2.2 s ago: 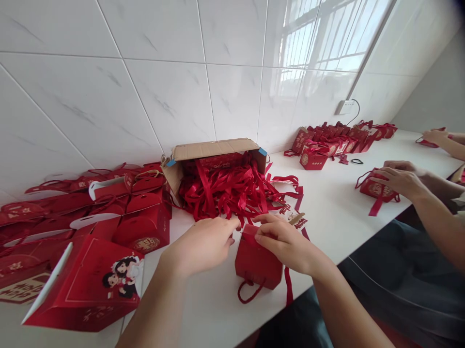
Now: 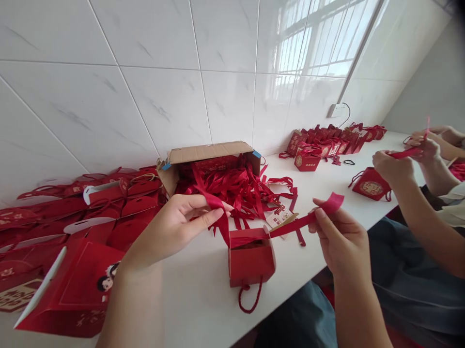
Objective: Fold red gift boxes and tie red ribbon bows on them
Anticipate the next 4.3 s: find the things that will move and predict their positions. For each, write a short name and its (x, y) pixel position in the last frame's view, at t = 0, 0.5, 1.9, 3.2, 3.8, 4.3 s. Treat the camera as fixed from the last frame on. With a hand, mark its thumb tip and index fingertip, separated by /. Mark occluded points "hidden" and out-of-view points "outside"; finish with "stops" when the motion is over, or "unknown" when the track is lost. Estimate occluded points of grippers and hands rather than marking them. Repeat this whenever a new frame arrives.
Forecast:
small red gift box with cord handle: (251, 257) (251, 260) (243, 266) (247, 258) (246, 257) (249, 262)
red satin ribbon: (280, 230) (225, 225) (243, 217) (252, 240) (249, 247) (248, 252)
left hand: (227, 210)/(232, 209) (220, 196)/(229, 188) (246, 208)/(238, 225) (190, 266)/(188, 281) (171, 272)/(175, 282) (230, 254)/(231, 249)
right hand: (317, 210)/(314, 200) (298, 196)/(290, 187) (258, 209)/(245, 215) (297, 240)/(297, 253) (317, 244)/(315, 253) (273, 254)/(275, 247)

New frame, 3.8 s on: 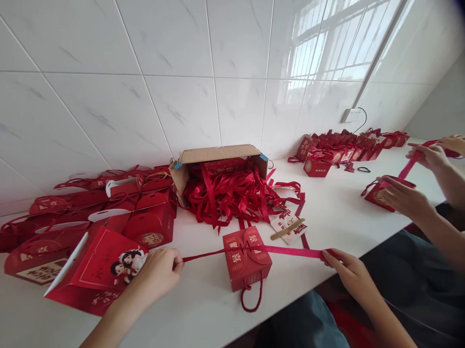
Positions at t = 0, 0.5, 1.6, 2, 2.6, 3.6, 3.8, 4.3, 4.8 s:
small red gift box with cord handle: (247, 257) (249, 261) (243, 259) (245, 259) (249, 261) (247, 278) (243, 279) (250, 271) (247, 263)
left hand: (176, 264)/(179, 274) (231, 251)/(232, 247) (241, 252)/(222, 255) (243, 251)/(224, 251) (240, 246)/(222, 246) (238, 252)/(254, 247) (239, 251)/(254, 247) (243, 247)/(248, 255) (233, 241)/(227, 252)
right hand: (322, 250)/(319, 260) (273, 255)/(275, 249) (260, 247)/(263, 251) (260, 244)/(278, 255) (267, 244)/(286, 250) (251, 249)/(252, 258) (250, 251)/(252, 258) (257, 259)/(257, 262) (272, 256)/(272, 260)

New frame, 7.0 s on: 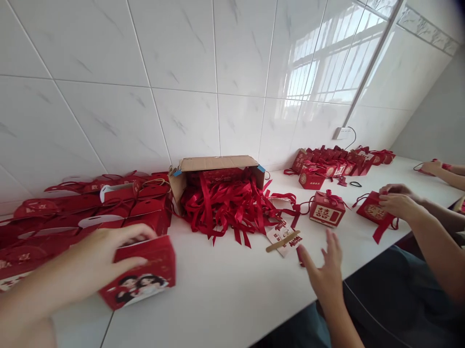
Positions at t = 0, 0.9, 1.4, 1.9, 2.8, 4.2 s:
red gift box with cartoon bride and groom: (139, 273) (241, 284) (251, 286) (251, 286) (250, 287) (241, 268)
red satin ribbon: hidden hidden hidden hidden (279, 197) (342, 252)
left hand: (154, 247)/(157, 240) (229, 248)/(224, 243) (245, 260)/(244, 262) (239, 267)/(245, 270) (240, 268)/(246, 270) (231, 240)/(229, 244)
right hand: (302, 245)/(326, 228) (252, 272)/(250, 263) (260, 264)/(259, 264) (304, 226)/(283, 230) (280, 202)/(281, 198) (328, 248)/(331, 245)

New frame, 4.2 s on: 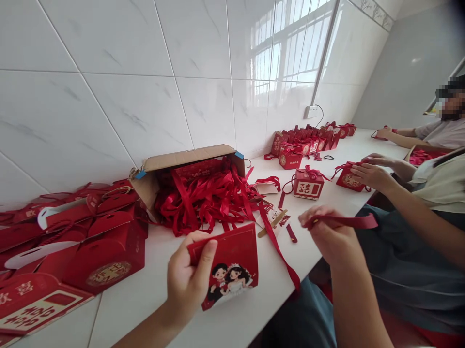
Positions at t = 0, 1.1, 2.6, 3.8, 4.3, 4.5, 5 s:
red gift box with cartoon bride and groom: (229, 266) (233, 258) (233, 258) (232, 268) (229, 272) (232, 266) (250, 322)
red satin ribbon: (327, 221) (279, 321) (306, 257) (264, 275) (262, 279) (268, 252) (271, 246)
left hand: (213, 238)/(212, 243) (242, 317)/(248, 307) (207, 245)/(190, 254) (224, 248)/(229, 251) (226, 254)/(234, 255) (225, 256)/(234, 257) (199, 293)/(243, 283)
right hand: (314, 221)/(315, 217) (255, 329)/(255, 318) (280, 257)/(284, 255) (239, 249)/(236, 249) (243, 248)/(239, 252) (240, 253)/(249, 232) (230, 343)/(223, 311)

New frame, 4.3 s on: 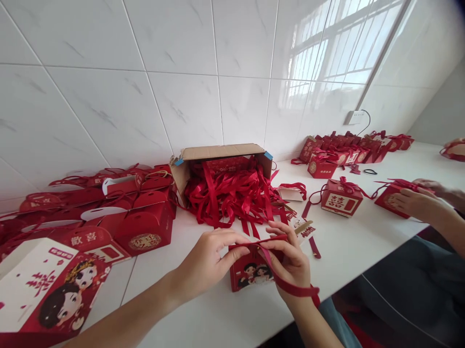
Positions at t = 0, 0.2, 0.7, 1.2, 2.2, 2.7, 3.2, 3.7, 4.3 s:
red gift box with cartoon bride and groom: (251, 266) (254, 261) (271, 320) (250, 307) (246, 343) (252, 324) (270, 288) (264, 296) (262, 272)
red satin ribbon: (283, 283) (292, 258) (299, 252) (255, 289) (279, 299) outside outside outside (286, 332)
left hand: (249, 248)/(257, 251) (248, 250)/(257, 253) (224, 277)/(270, 280) (241, 272)/(256, 274) (258, 310)/(265, 306) (257, 337)/(280, 334) (261, 347)/outside (268, 340)/(290, 334) (248, 297)/(268, 299)
right hand: (265, 247)/(262, 249) (262, 251)/(273, 232) (250, 333)/(242, 301) (260, 316)/(276, 312) (268, 343)/(283, 328) (270, 331)/(281, 323) (286, 320)/(292, 338) unknown

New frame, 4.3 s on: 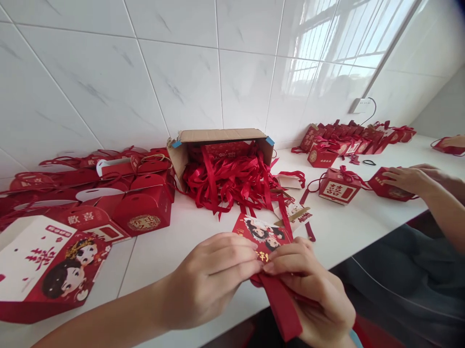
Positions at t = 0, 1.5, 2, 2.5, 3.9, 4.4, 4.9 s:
red gift box with cartoon bride and groom: (263, 247) hidden (354, 183) stops
red satin ribbon: (282, 302) (297, 242) (297, 242) (284, 239) hidden hidden (397, 235)
red gift box with round gold emblem: (144, 211) (144, 211) (144, 211) (144, 211) (144, 211) (147, 210) (203, 223)
left hand: (246, 272)/(266, 273) (263, 280)/(278, 258) (259, 270)/(273, 251) (266, 272)/(275, 243) (134, 203)/(140, 187) (139, 193)/(138, 194) (193, 220)/(190, 209)

